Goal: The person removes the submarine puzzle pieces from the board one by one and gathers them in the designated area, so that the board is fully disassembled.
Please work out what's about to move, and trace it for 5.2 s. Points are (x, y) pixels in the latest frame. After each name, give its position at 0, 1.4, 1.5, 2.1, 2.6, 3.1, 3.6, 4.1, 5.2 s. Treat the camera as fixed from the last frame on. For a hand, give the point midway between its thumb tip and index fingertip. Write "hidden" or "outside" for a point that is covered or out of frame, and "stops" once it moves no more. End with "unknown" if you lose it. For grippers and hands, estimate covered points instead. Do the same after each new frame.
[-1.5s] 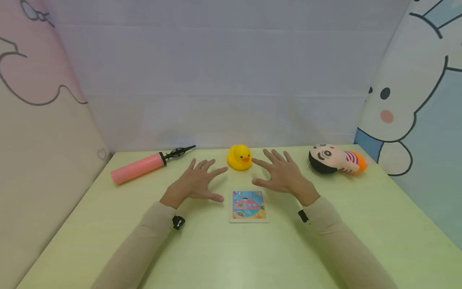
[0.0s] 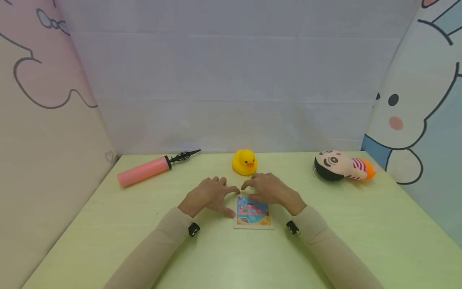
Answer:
light blue corner puzzle piece: (242, 201) (242, 201) (242, 201) (242, 199) (242, 199) (243, 199) (256, 198) (271, 200) (280, 201)
right hand: (245, 195) (241, 203) (241, 202) (241, 202) (241, 200) (243, 195) (256, 195) (267, 194) (276, 195)

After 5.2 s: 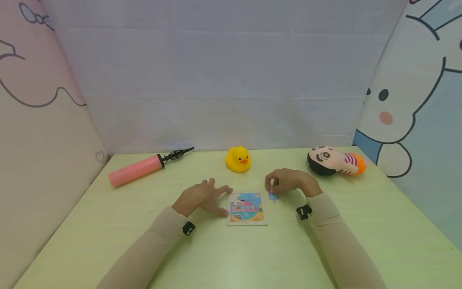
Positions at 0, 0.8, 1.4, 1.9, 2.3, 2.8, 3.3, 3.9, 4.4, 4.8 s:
blue edge puzzle piece with dark spot: (246, 197) (246, 197) (245, 196) (243, 196) (243, 196) (243, 194) (247, 194) (262, 188) (276, 190) (283, 193)
right hand: (270, 191) (254, 195) (244, 198) (243, 198) (244, 198) (243, 197) (247, 191) (262, 185) (274, 188) (282, 190)

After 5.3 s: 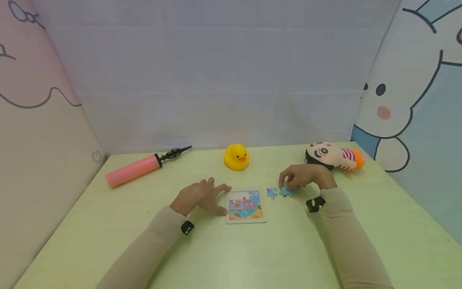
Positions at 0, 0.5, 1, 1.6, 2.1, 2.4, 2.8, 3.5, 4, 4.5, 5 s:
right hand: (283, 189) (284, 188) (283, 188) (270, 190) (258, 193) (254, 195) stops

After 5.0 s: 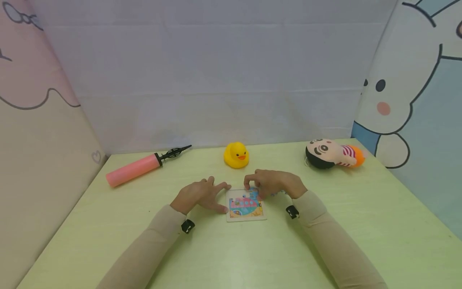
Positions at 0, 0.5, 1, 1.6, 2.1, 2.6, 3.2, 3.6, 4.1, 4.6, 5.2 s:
blue corner puzzle piece with orange spot: (254, 194) (253, 193) (257, 193) (271, 188) (289, 186) (299, 189) (305, 191) stops
right hand: (252, 195) (251, 193) (255, 188) (267, 185) (283, 179) (294, 182) (298, 186) (299, 186) (298, 186) (293, 181) (271, 178)

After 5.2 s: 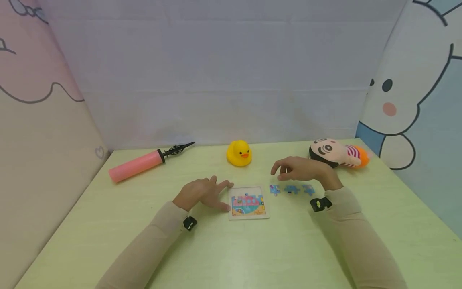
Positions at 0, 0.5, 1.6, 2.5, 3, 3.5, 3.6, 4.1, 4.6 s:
pink and blue edge puzzle piece: (238, 201) (238, 201) (238, 201) (238, 201) (238, 201) (239, 201) (239, 201) (241, 200) (267, 196)
right hand: (274, 178) (259, 184) (242, 204) (242, 204) (239, 201) (237, 200) (236, 199) (240, 198) (263, 192)

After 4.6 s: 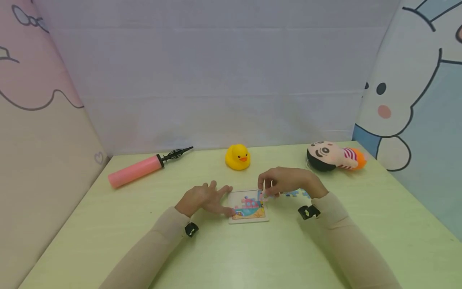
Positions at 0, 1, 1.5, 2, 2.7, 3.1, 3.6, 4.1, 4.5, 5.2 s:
pink and blue edge puzzle piece: (266, 198) (277, 207) stops
pink puzzle piece: (248, 203) (248, 203) (248, 203) (248, 203) (247, 203) (247, 203) (250, 201) (251, 200) (258, 201) (278, 200)
right hand: (262, 194) (278, 203) (267, 199) (250, 204) (248, 207) (248, 205) (248, 198) (248, 195) (258, 195) (276, 198)

